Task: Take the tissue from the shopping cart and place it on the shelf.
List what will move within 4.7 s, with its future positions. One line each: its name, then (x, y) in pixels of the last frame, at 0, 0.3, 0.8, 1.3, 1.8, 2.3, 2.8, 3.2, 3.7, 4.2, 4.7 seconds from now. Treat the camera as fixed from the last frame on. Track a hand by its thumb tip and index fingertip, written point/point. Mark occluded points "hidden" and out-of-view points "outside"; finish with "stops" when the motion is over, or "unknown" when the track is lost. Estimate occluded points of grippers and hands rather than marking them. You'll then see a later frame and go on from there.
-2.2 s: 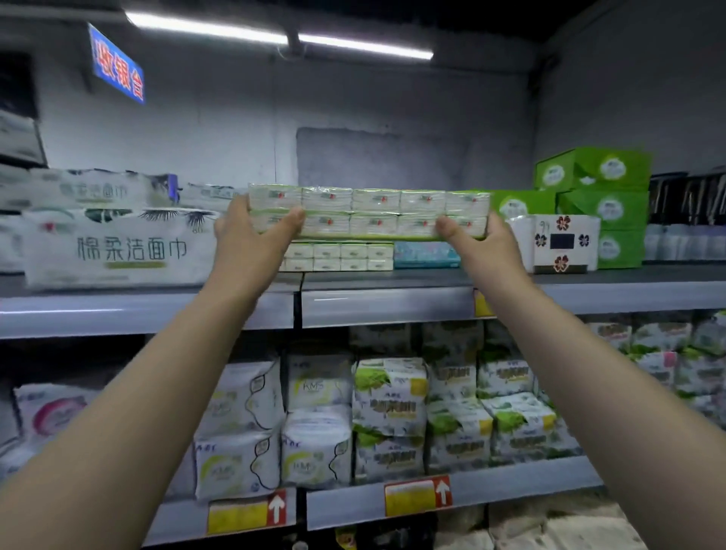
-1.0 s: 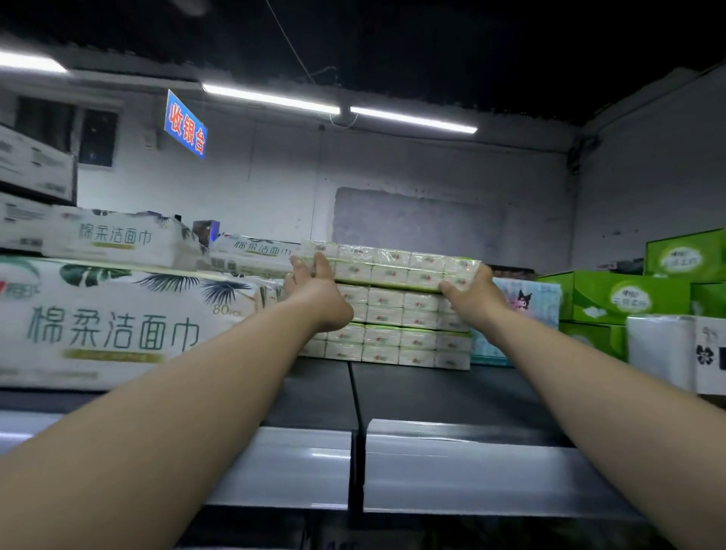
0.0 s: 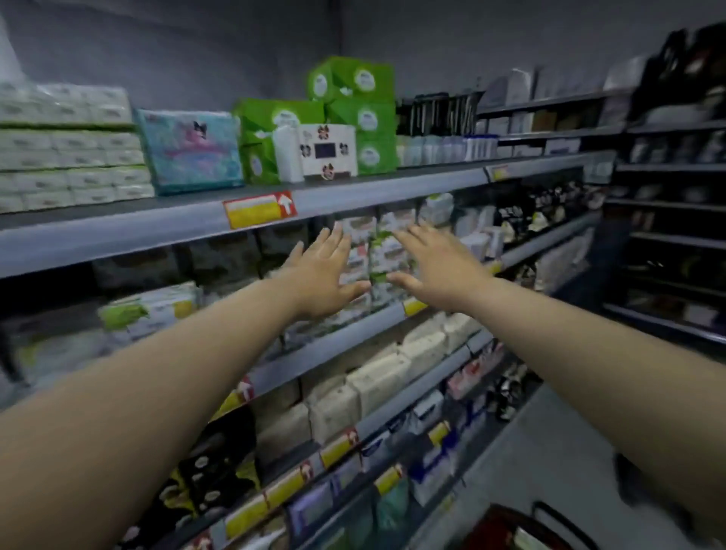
long green tissue multipack: hidden outside outside outside outside outside outside (417, 486) (275, 335) (71, 181) outside
left hand: (371, 279)/(349, 228) (461, 384)/(445, 331) (491, 523)/(490, 477) outside outside outside outside (358, 450)/(332, 449) (174, 322)/(149, 308) outside outside
right hand: (383, 271)/(393, 224) (468, 382)/(479, 339) (500, 534)/(520, 504) outside outside outside outside (490, 489)/(508, 496) (374, 315)/(404, 309) (218, 171)/(272, 161) (105, 63)/(148, 57)

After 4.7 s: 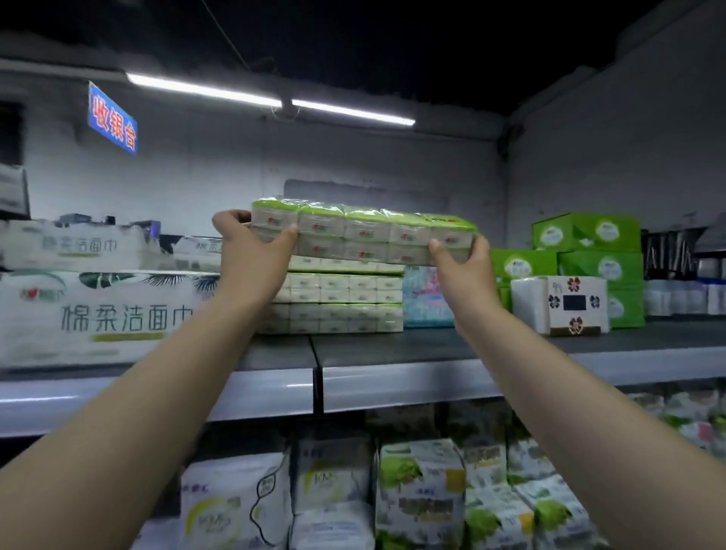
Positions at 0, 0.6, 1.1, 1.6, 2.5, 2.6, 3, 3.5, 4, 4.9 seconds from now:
long green tissue multipack: (363, 232) (335, 226) stops
left hand: (291, 221)/(253, 214) (290, 241)/(264, 206) (297, 256)/(271, 214) (377, 259)/(353, 221) outside outside outside outside outside outside
right hand: (435, 236)/(457, 229) (384, 234)/(393, 235) (379, 236)/(396, 237) (409, 267)/(425, 233) outside outside outside outside outside unknown

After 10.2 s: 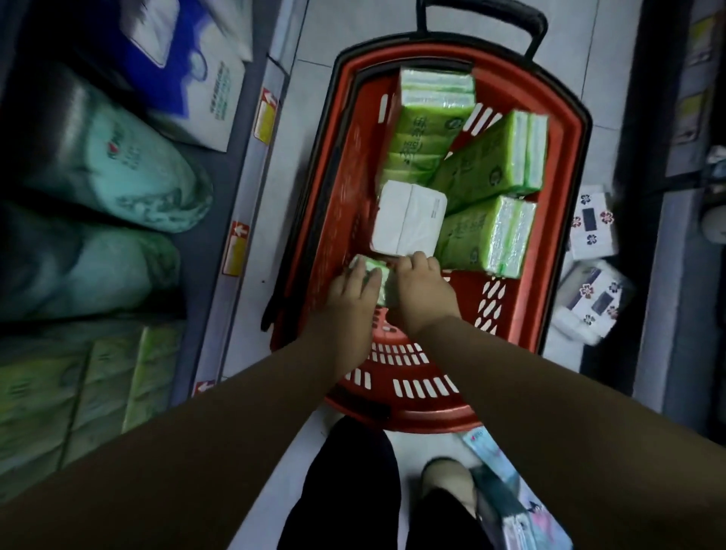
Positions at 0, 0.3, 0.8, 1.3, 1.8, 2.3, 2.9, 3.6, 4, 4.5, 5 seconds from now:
long green tissue multipack: (380, 281) (395, 310) outside hidden hidden hidden hidden hidden hidden hidden hidden
left hand: (374, 307)/(380, 252) (393, 300)/(389, 244) outside/(400, 497) unknown
right hand: (396, 298)/(402, 264) (382, 332)/(393, 275) (611, 544)/(531, 362) unknown

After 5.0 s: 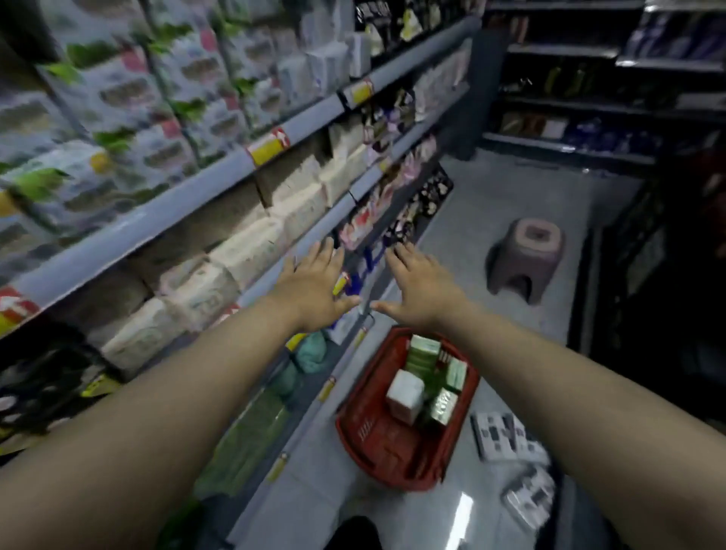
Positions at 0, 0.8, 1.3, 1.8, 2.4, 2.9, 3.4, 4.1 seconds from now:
long green tissue multipack: (440, 407) (440, 407) (432, 410) (403, 411) (356, 389) (209, 322) outside hidden
left hand: (360, 294)/(341, 241) (414, 389)/(413, 362) (408, 419)/(396, 400) (368, 398)/(358, 404) (291, 394)/(287, 384) (54, 337)/(28, 349) unknown
right hand: (369, 300)/(388, 243) (424, 406)/(442, 376) (424, 423)/(444, 394) (445, 411)/(442, 414) (410, 371)/(426, 368) (308, 289)/(334, 280) outside/(40, 70) unknown

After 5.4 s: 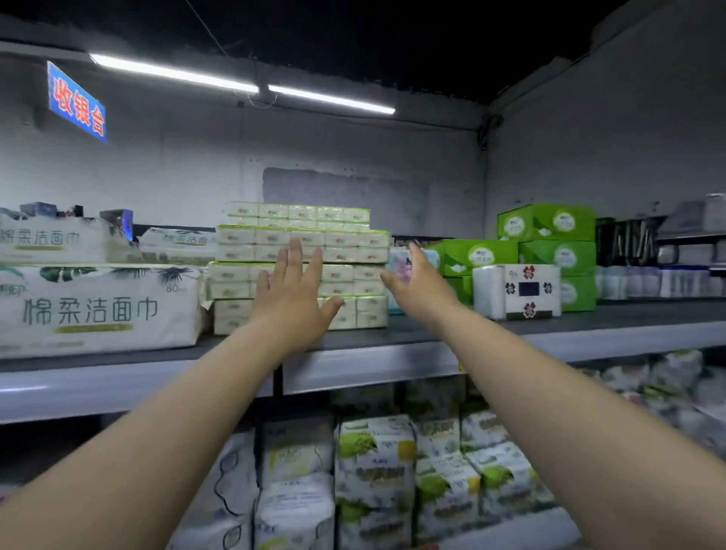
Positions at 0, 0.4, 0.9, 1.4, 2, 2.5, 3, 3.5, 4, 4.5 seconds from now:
left hand: (340, 290)/(315, 241) (588, 457)/(542, 374) outside outside outside outside outside outside outside outside
right hand: (378, 270)/(411, 241) (591, 449)/(602, 380) outside outside outside outside outside unknown

